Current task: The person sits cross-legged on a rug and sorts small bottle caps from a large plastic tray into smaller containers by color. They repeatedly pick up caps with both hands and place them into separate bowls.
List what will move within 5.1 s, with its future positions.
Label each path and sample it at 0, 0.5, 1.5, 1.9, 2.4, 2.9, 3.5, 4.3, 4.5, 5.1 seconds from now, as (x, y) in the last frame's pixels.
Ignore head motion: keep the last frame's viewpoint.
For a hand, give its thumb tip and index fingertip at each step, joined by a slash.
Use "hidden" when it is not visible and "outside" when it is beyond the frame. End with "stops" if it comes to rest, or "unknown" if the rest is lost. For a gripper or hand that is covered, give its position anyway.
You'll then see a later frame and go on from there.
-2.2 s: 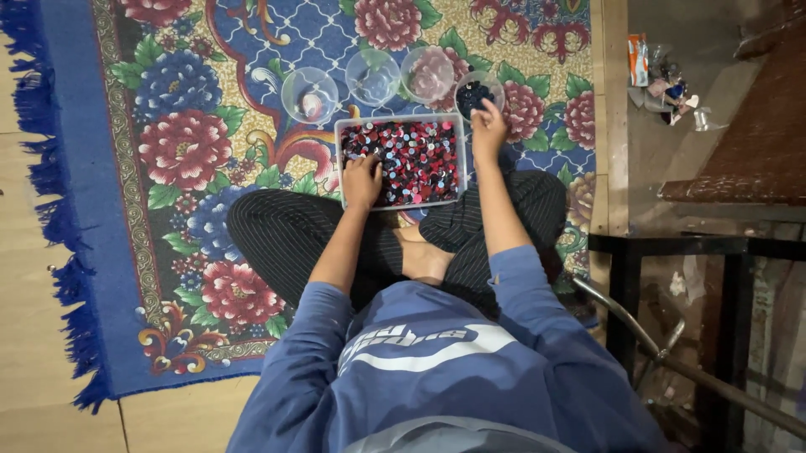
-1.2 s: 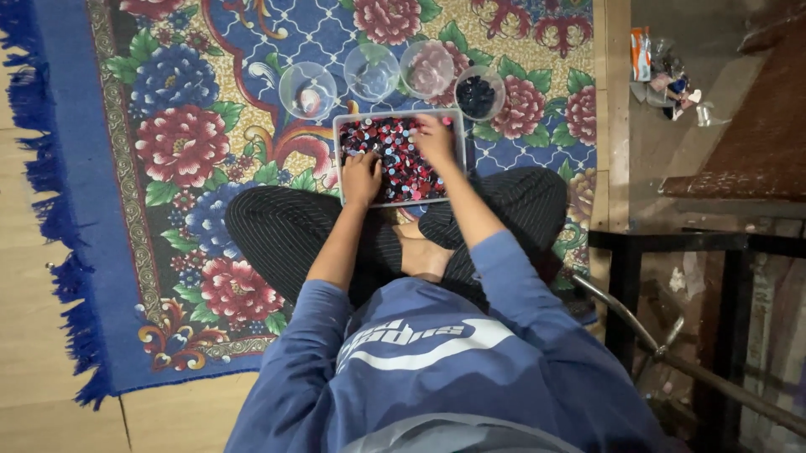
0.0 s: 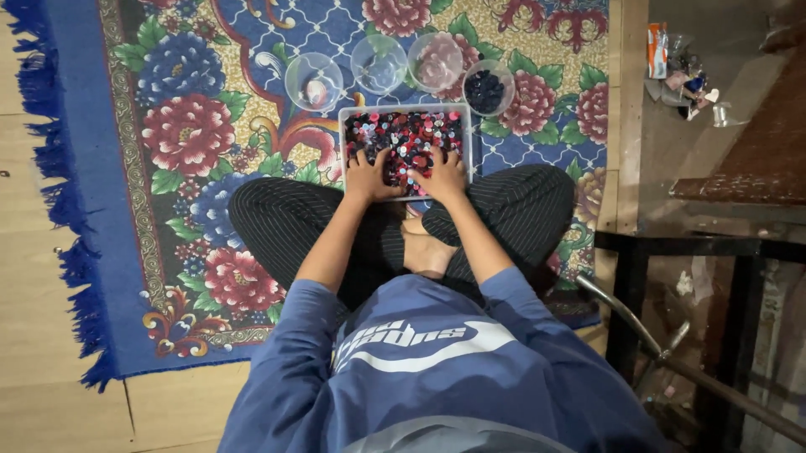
small black button: hidden hidden hidden hidden hidden hidden (406, 166) (479, 107) (479, 119) hidden
left hand: (404, 191)/(386, 149) (405, 174)/(380, 148) (392, 169)/(386, 149) (396, 169)/(395, 149) (396, 169)/(395, 160) (399, 171)/(396, 165) (404, 167)/(402, 164) (405, 168)/(402, 160) (404, 167)/(401, 161) (397, 168)/(395, 156)
right hand: (410, 172)/(434, 147) (401, 165)/(424, 146) (424, 158)/(427, 140) (408, 162)/(411, 146) (406, 158)/(408, 153) (410, 167)/(413, 163) (408, 170)/(409, 163) (478, 103)/(477, 107) (481, 115)/(479, 119) (457, 116)/(471, 101)

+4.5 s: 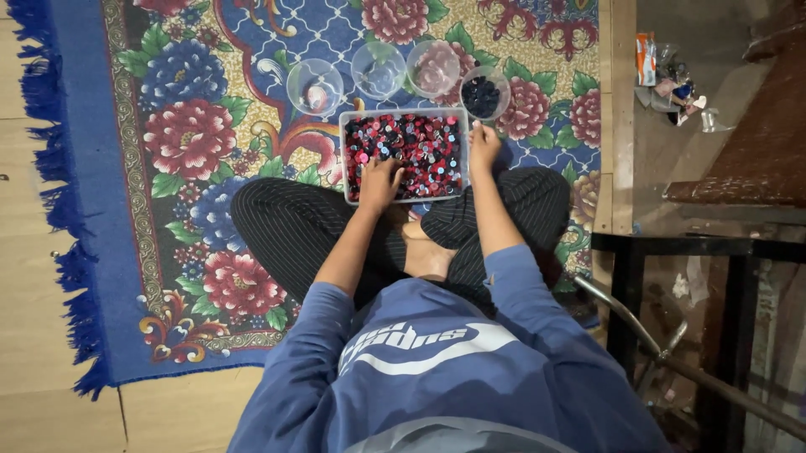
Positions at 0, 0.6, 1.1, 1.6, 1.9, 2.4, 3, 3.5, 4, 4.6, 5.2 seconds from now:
small black button: hidden hidden hidden hidden hidden hidden (420, 157) (441, 145) hidden hidden hidden
small black button: hidden hidden hidden hidden hidden hidden hidden hidden (398, 161) (402, 165) (461, 125)
left hand: (404, 169)/(401, 164) (396, 170)/(394, 159) (396, 176)/(395, 160) (387, 157)/(384, 149) (392, 145)/(380, 138) (388, 147)/(382, 145) (386, 155)/(383, 151) (394, 159)/(392, 154) (397, 163)/(397, 157) (399, 166)/(398, 161) (395, 161)/(394, 158)
right hand: (478, 120)/(476, 123) (455, 119)/(468, 105) (409, 151)/(409, 138) (412, 169)/(410, 161) (412, 169)/(411, 162) (411, 169)/(412, 163) (424, 163)/(422, 156) (442, 150)/(444, 142) (448, 125)/(455, 118) (406, 163)/(404, 158) (462, 128)/(463, 121)

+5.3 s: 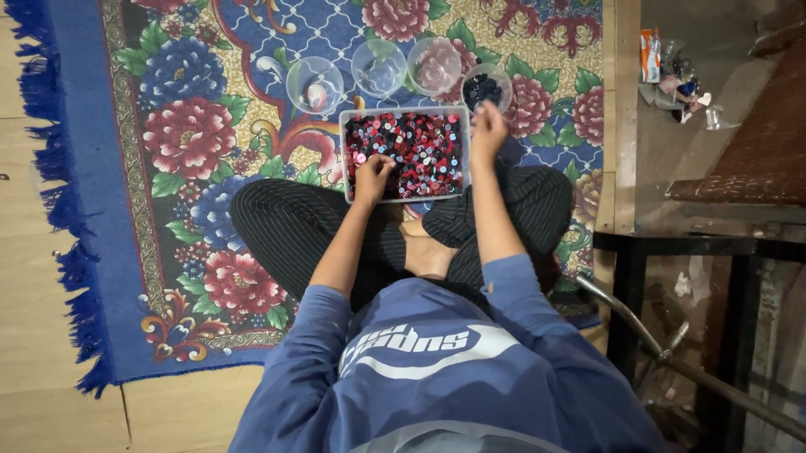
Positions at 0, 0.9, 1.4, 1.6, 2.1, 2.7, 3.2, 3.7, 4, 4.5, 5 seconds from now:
small black button: hidden hidden hidden hidden hidden (412, 160) (450, 133) hidden hidden hidden hidden
left hand: (394, 162)/(393, 160) (385, 158)/(379, 152) (391, 159)/(383, 149) (397, 157)/(388, 150) (395, 159)/(392, 157) (393, 164)/(392, 155) (395, 161)/(393, 155) (396, 164)/(392, 158) (399, 168)/(396, 162) (397, 167)/(398, 162) (372, 154)/(371, 150)
right hand: (480, 110)/(484, 101) (411, 164)/(406, 156) (413, 163)/(408, 156) (414, 163)/(409, 156) (415, 164)/(409, 157) (416, 162)/(413, 155) (454, 137)/(452, 130) (400, 157)/(399, 146) (393, 167)/(395, 156) (398, 169)/(396, 157) (404, 164)/(404, 157)

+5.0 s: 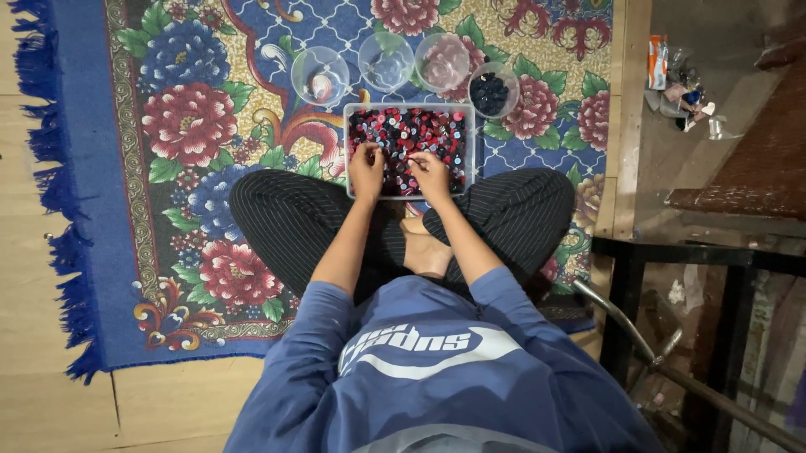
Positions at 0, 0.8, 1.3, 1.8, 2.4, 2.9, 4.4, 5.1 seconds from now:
small black button: hidden hidden (414, 155) (450, 132) (487, 128) hidden hidden hidden
small black button: hidden hidden hidden hidden hidden hidden (421, 151) (496, 101)
left hand: (378, 149)/(377, 144) (397, 149)/(394, 146) (393, 151)/(393, 141) (397, 152)/(396, 148) stops
right hand: (410, 161)/(410, 153) (412, 159)/(411, 151) (415, 159)/(416, 152) (451, 133)/(452, 130) (488, 125)/(492, 124) (478, 107)/(494, 97) (424, 152)/(424, 147) (499, 99)/(502, 94)

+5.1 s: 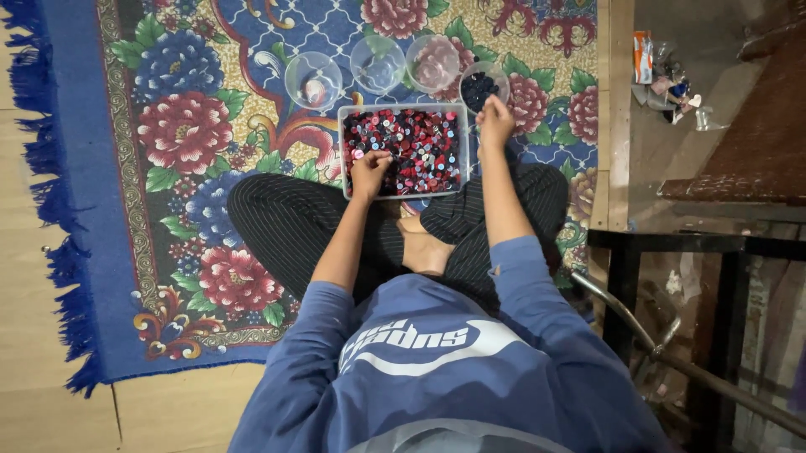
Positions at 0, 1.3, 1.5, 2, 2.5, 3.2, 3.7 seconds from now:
left hand: (391, 157)/(388, 150) (402, 190)/(379, 148) (404, 187)/(379, 148) (385, 137)/(375, 126) (382, 152)/(381, 147) (392, 157)/(391, 148) (400, 160)/(400, 154)
right hand: (489, 99)/(492, 93) (409, 185)/(428, 159) (398, 177)/(415, 158) (421, 134)/(420, 123) (416, 147)/(417, 135) (402, 159)/(406, 152) (409, 159)/(403, 150)

